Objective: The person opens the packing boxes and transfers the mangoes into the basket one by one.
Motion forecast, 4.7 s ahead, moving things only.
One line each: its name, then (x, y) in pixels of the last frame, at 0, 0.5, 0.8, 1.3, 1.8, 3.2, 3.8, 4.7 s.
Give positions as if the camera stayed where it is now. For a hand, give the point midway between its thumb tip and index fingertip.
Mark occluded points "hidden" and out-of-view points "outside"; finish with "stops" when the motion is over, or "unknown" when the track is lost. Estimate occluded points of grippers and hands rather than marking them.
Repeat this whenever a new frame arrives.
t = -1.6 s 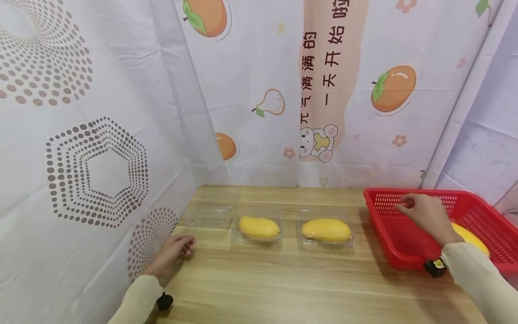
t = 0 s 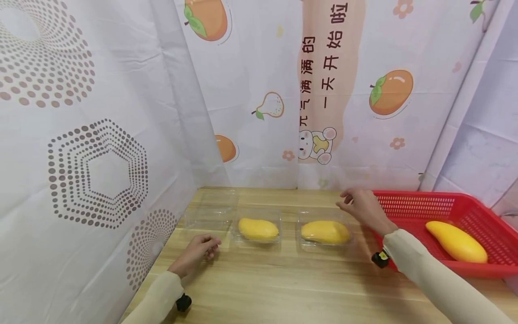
left hand: (216, 245) (219, 245) (222, 244) (223, 244) (224, 245) (230, 243) stops
right hand: (339, 204) (324, 205) (312, 209) (290, 217) (273, 227) (235, 240) stops

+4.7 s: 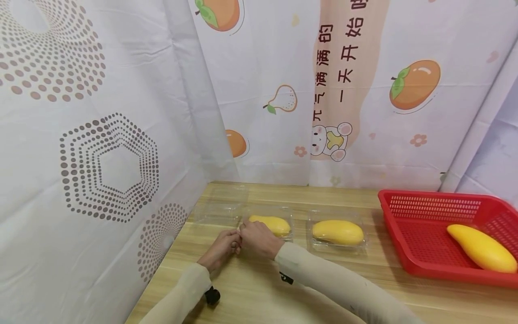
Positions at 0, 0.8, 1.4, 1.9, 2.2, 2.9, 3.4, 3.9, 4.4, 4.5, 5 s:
right hand: (242, 239) (243, 237) (256, 238) (271, 240) (273, 239) (274, 238) (274, 223) (281, 209) (287, 199) (287, 198) (290, 191)

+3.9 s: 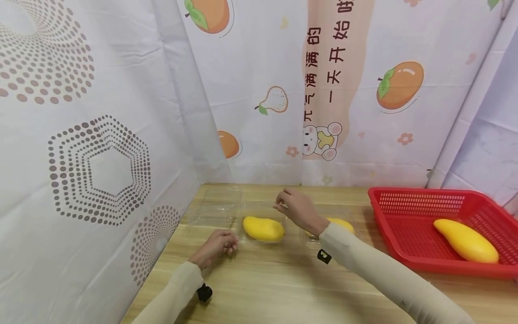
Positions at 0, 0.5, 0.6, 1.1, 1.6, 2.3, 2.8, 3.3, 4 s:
right hand: (274, 208) (280, 198) (280, 197) (282, 190) (282, 188) (283, 196) (286, 205) (285, 209) (285, 210)

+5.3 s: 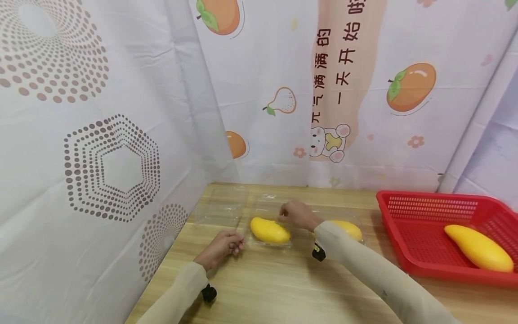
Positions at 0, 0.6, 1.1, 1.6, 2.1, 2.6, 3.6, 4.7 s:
yellow mango: (270, 231) (269, 232) (268, 232) (268, 231) (268, 231) (267, 228) (270, 221) (275, 213)
right hand: (277, 221) (272, 238) (273, 241) (273, 242) (272, 243) (272, 236) (275, 226) (282, 218)

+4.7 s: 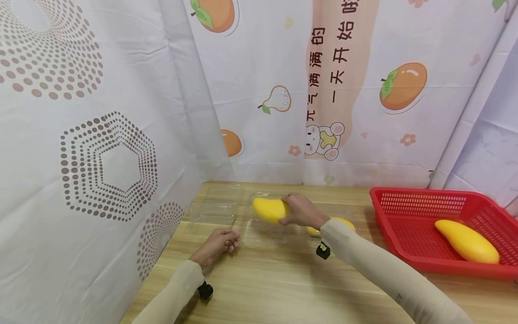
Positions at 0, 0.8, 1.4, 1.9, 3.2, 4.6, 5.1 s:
yellow mango: (272, 210) (279, 204) (284, 202) (290, 199) (309, 193) (342, 192) (354, 191)
right hand: (278, 214) (287, 210) (292, 208) (297, 206) (316, 202) (349, 202) (361, 201)

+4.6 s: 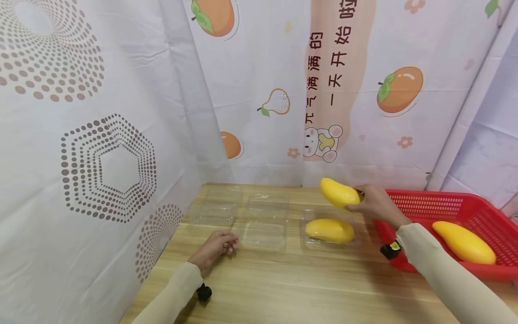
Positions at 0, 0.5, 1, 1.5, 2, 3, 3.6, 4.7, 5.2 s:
yellow mango: (340, 193) (352, 193) (366, 192) (382, 195) (395, 199) (421, 213) (433, 224) (438, 236) (438, 240)
right hand: (347, 203) (359, 202) (373, 204) (388, 205) (402, 208) (430, 220) (444, 230) (450, 245) (449, 251)

